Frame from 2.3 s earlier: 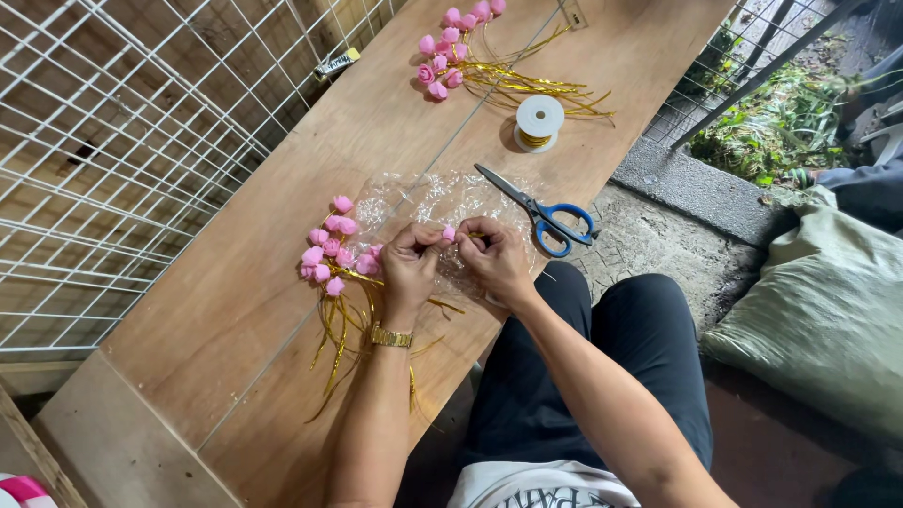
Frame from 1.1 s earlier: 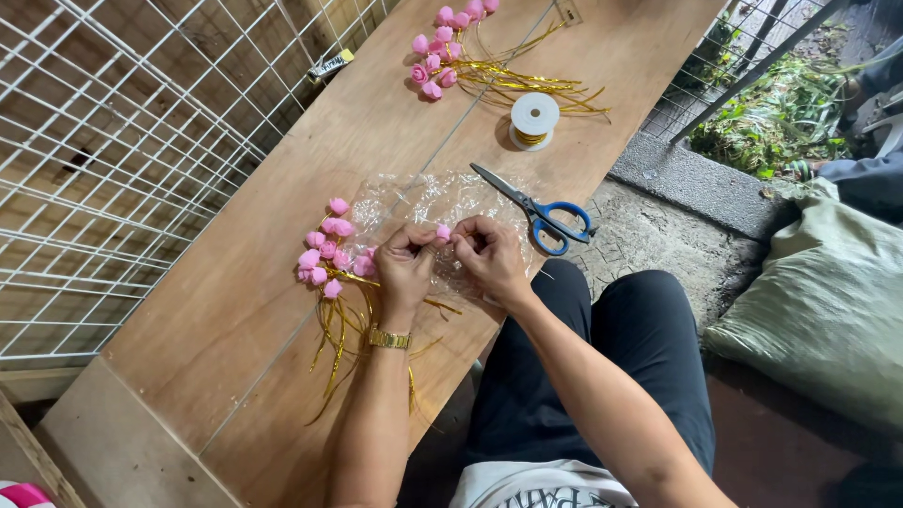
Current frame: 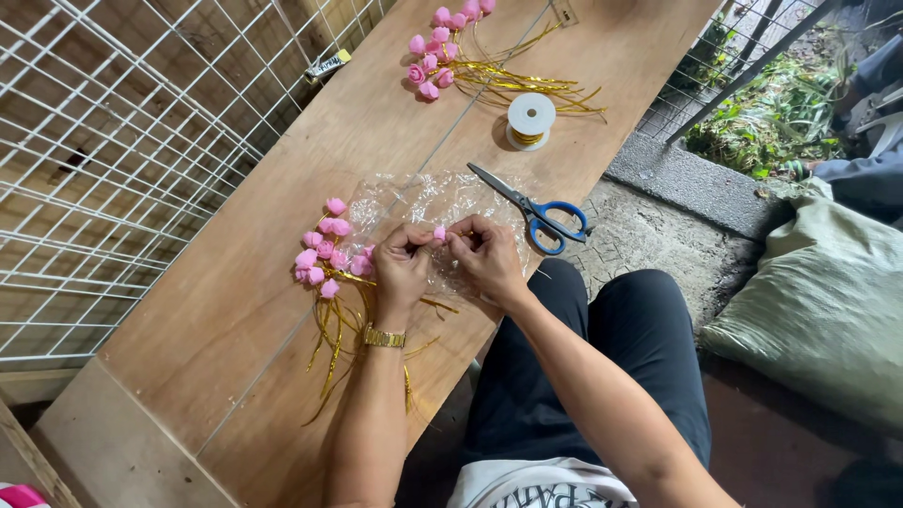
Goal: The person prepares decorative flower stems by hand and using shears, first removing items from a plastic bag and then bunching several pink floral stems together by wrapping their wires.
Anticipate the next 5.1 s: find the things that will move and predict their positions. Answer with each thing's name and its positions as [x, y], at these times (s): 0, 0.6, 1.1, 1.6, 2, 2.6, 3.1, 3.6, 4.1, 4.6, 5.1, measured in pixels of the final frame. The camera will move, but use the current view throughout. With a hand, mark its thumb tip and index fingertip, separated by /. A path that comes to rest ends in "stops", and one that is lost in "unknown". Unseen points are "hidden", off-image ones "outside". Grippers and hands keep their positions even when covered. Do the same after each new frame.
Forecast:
left hand: [445, 236]/[435, 243] [443, 234]/[439, 227] [445, 234]/[438, 229] [444, 235]/[441, 232] [438, 232]/[436, 226] [437, 230]/[436, 222] [448, 234]/[445, 220] [439, 230]/[444, 230] [444, 235]/[446, 234] stops

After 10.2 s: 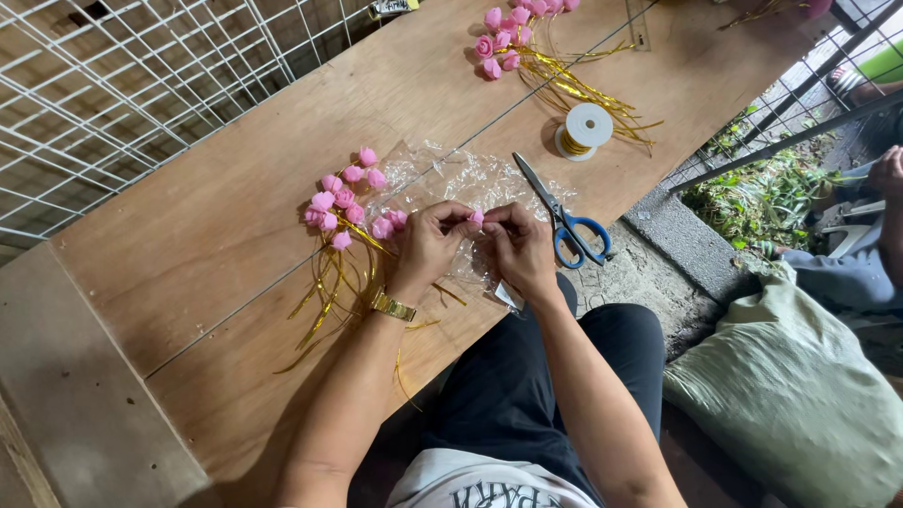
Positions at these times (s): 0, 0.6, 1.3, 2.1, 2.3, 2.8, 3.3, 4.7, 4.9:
pink foam rose with gold wire stem: [476, 217] [544, 179] [505, 254] [405, 259] [381, 260] stops
clear plastic bag: [470, 217] [470, 217] [470, 217] [470, 217] [470, 217] [470, 217] [482, 216] [521, 226] [526, 226]
blue-handled scissors: [556, 210] [556, 210] [556, 210] [556, 210] [556, 210] [564, 209] [597, 195] stops
left hand: [481, 221]/[477, 215] [498, 246]/[480, 199] [500, 258]/[495, 249] [420, 195]/[413, 181] [463, 210]/[465, 199] [486, 227]/[485, 217] [496, 238]/[486, 234] [494, 231]/[504, 203] [485, 220]/[496, 186]
right hand: [485, 221]/[484, 220] [544, 185]/[543, 180] [481, 266]/[475, 277] [556, 238]/[552, 223] [579, 213]/[579, 200] [569, 245]/[563, 208] [582, 241]/[580, 226] [456, 225]/[449, 209] [450, 230]/[447, 217]

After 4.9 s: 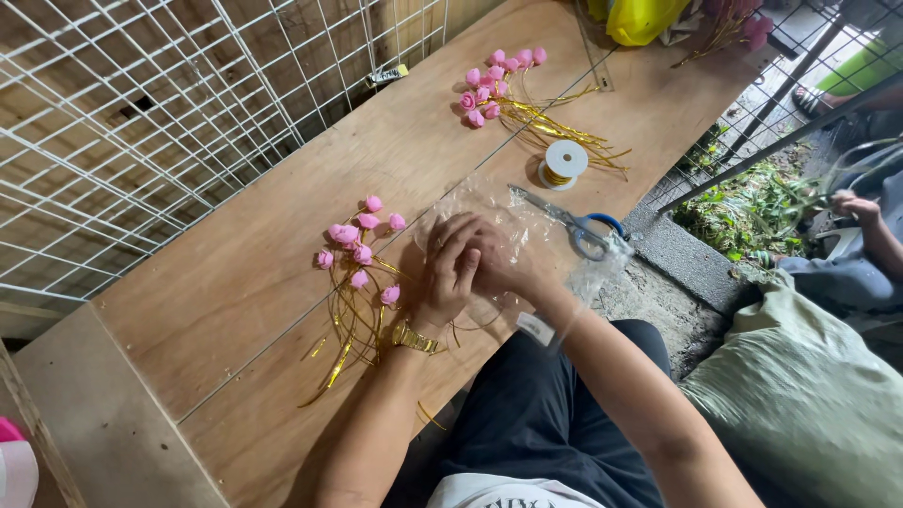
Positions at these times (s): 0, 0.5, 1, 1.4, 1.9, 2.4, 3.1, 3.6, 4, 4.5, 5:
clear plastic bag: [518, 254] [512, 254] [507, 270] [510, 277] [521, 303] [516, 301] [501, 273] [571, 321] [560, 316] [496, 218] [507, 247]
pink foam rosebud without stem: hidden [554, 249] [569, 241] [582, 235] [598, 226] hidden hidden hidden hidden hidden hidden
left hand: [478, 250]/[485, 220] [506, 270]/[503, 229] [513, 301]/[508, 264] [464, 234]/[453, 208] [445, 229]/[434, 230] [448, 229]/[439, 223] [411, 223]/[413, 225] [469, 249]/[461, 224] [460, 235]/[466, 235] [448, 231]/[458, 235] [437, 231]/[449, 226]
right hand: [450, 265]/[446, 253] [542, 251]/[537, 239] [570, 193]/[569, 189] [511, 185]/[518, 179] [555, 207]/[561, 213] [560, 199]/[557, 210] [564, 231]/[571, 240] [572, 270]/[580, 264] [561, 260]/[567, 258] [576, 205]/[571, 226] [587, 211]/[595, 251]

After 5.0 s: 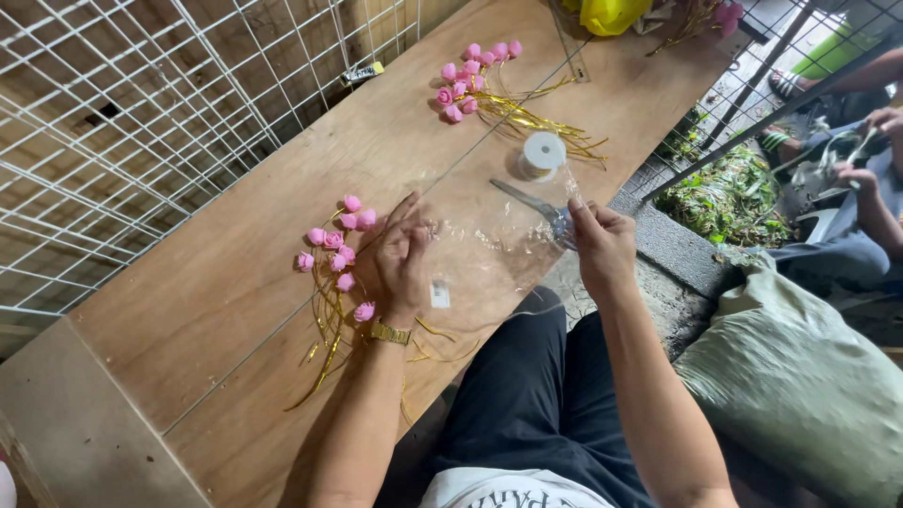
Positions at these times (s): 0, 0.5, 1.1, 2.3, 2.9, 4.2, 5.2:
clear plastic bag: [491, 240] [494, 233] [500, 236] [487, 246] [487, 269] [490, 265] [486, 271]
pink foam rosebud without stem: hidden hidden [599, 227] [552, 238] [570, 242] [546, 253] [546, 259]
left hand: [421, 227]/[432, 222] [428, 236]/[434, 257] [447, 232]/[421, 204] [448, 233]/[450, 226] [465, 257]/[449, 220] [472, 258]/[464, 245] [483, 277]/[477, 250]
right hand: [569, 201]/[579, 241] [569, 219]/[575, 249] [554, 225]/[579, 184] [515, 243]/[515, 234] [531, 243]/[522, 241] [511, 260]/[510, 250] [504, 271]/[508, 257]

